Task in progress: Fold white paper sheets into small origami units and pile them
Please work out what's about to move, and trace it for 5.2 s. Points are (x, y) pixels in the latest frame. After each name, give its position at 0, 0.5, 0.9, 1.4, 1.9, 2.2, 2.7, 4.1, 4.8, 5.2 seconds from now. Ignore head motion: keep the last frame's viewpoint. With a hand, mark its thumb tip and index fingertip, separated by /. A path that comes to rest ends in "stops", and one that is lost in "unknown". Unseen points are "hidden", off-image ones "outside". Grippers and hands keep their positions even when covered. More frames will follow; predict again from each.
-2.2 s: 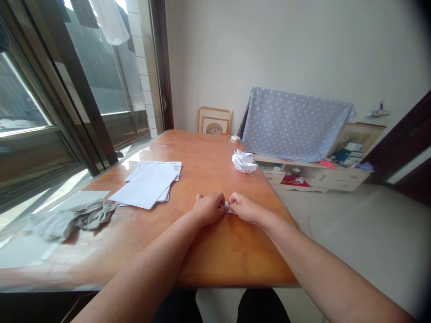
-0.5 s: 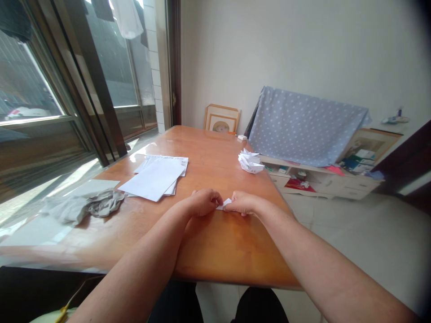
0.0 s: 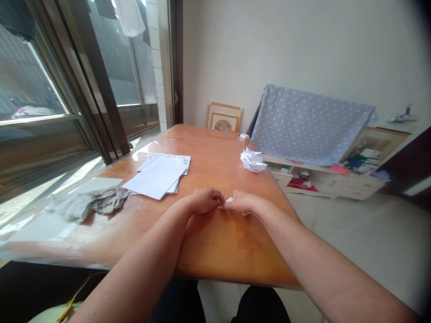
small folded white paper: (227, 203) (229, 205) (233, 203) (236, 196) (239, 187) (239, 186) (237, 180) (238, 175) (234, 178) (234, 178)
left hand: (217, 204)/(223, 205) (222, 201)/(222, 203) (229, 208)/(222, 203) (229, 203)/(226, 200) (245, 182)/(240, 194) (243, 180)/(236, 195) (238, 178)/(229, 192) (240, 180)/(234, 182) (235, 179)/(229, 184) (237, 176)/(235, 183)

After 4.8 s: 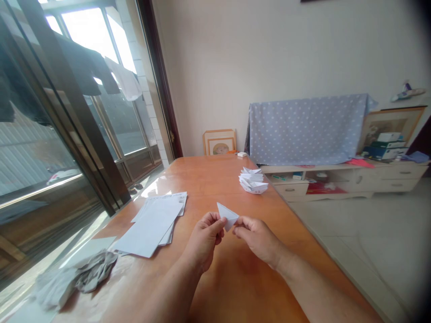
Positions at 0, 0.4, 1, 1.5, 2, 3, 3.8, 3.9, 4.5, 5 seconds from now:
small folded white paper: (228, 216) (226, 217) (233, 225) (231, 218) (231, 217) (241, 230) (231, 223) (231, 223) (233, 232) (229, 224)
left hand: (227, 219)/(223, 225) (227, 216)/(228, 224) (234, 223)/(236, 228) (234, 226)/(228, 228) (232, 225)/(227, 227) (237, 237)/(235, 236) (233, 225)/(228, 214) (233, 225)/(229, 214) (232, 219)/(231, 227) (224, 215)/(224, 222)
right hand: (235, 228)/(231, 230) (244, 214)/(235, 218) (243, 213)/(233, 226) (235, 224)/(229, 218) (237, 223)/(234, 211) (244, 219)/(239, 220) (239, 217)/(242, 220) (239, 217)/(241, 218) (237, 222)/(237, 228) (229, 233)/(228, 240)

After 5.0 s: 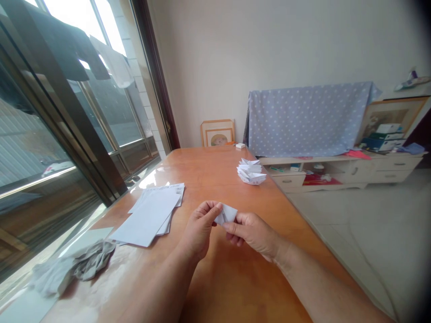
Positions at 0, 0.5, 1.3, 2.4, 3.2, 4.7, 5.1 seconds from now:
small folded white paper: (226, 214) (223, 216) (224, 215) (229, 227) (230, 219) (234, 215) (234, 207)
left hand: (221, 206)/(221, 213) (218, 206)/(217, 212) (219, 205)/(216, 213) (228, 212)/(225, 219) (226, 209)/(224, 214) (230, 218)/(234, 217) (222, 210)/(223, 207)
right hand: (226, 223)/(225, 230) (223, 228)/(224, 236) (223, 227)/(225, 240) (231, 217)/(231, 225) (234, 212)/(232, 220) (239, 205)/(234, 222) (238, 206)/(233, 215)

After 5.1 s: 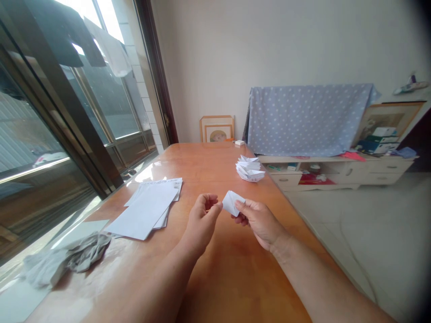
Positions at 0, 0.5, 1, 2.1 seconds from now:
small folded white paper: (233, 203) (226, 208) (225, 214) (227, 206)
left hand: (221, 205)/(222, 202) (222, 203)/(223, 211) (222, 203)/(224, 213) (224, 204)/(222, 218)
right hand: (237, 202)/(232, 210) (227, 214)/(224, 220) (226, 219)/(225, 226) (233, 206)/(230, 215)

